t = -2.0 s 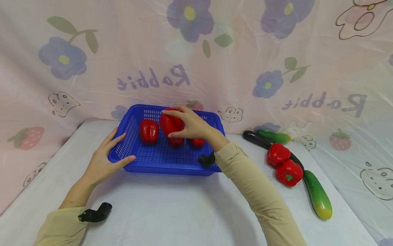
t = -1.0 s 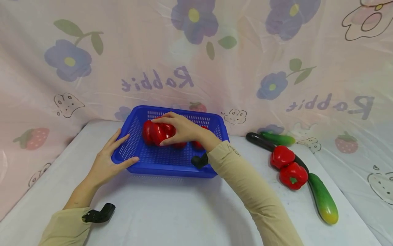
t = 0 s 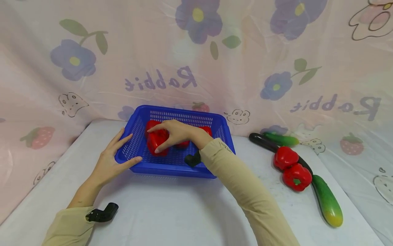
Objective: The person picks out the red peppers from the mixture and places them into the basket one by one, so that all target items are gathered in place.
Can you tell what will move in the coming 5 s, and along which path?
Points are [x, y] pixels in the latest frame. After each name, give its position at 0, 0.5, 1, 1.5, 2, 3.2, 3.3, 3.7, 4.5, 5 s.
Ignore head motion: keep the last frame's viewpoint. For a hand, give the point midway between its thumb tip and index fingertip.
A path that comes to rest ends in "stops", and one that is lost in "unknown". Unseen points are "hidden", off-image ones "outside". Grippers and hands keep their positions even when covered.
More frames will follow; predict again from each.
red bell pepper: [158, 142] [154, 145] [149, 152] stops
right hand: [153, 142] [147, 144] [145, 146] [147, 146] [148, 139] [159, 139] [161, 139] [168, 140] [185, 139] [198, 140]

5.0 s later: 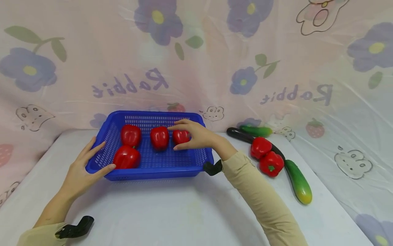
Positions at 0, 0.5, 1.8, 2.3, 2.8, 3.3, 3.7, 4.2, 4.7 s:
right hand: [172, 140] [183, 140] [203, 137] [212, 134] [220, 135] [227, 139] [231, 142] [236, 144] [242, 144]

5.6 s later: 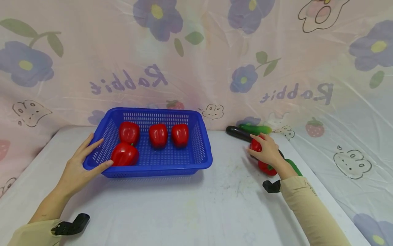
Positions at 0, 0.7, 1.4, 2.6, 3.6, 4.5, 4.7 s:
red bell pepper: [259, 146] [258, 146] [258, 146] [254, 144] [247, 141] [239, 134] [237, 132]
right hand: [252, 143] [255, 144] [256, 145] [250, 145] [243, 143] [235, 136] [233, 134]

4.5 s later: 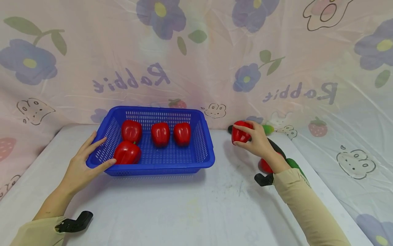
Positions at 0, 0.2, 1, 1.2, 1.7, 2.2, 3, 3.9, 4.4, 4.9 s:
red bell pepper: [242, 133] [240, 131] [230, 124] [228, 124] [221, 123] [213, 120] [198, 121] [182, 127] [175, 131] [169, 135]
right hand: [237, 135] [236, 133] [226, 127] [223, 127] [217, 127] [208, 124] [193, 125] [177, 131] [170, 135] [164, 138]

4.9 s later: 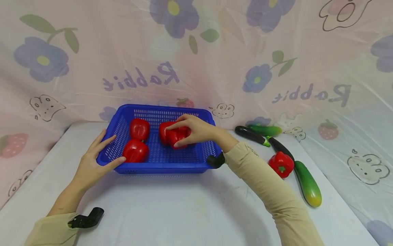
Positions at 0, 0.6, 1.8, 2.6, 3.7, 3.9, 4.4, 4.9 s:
red bell pepper: [177, 135] [171, 141] [167, 150] stops
right hand: [172, 138] [167, 143] [168, 147] [168, 138] [185, 140] [188, 140] [196, 142] [204, 144]

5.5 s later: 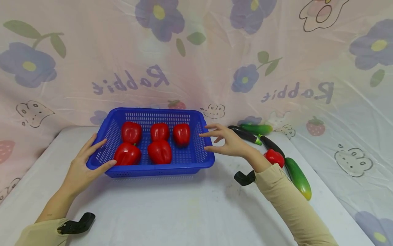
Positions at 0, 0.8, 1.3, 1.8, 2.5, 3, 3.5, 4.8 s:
right hand: [205, 144] [220, 144] [231, 145] [239, 148] [250, 151] [257, 153] [263, 155] [273, 161]

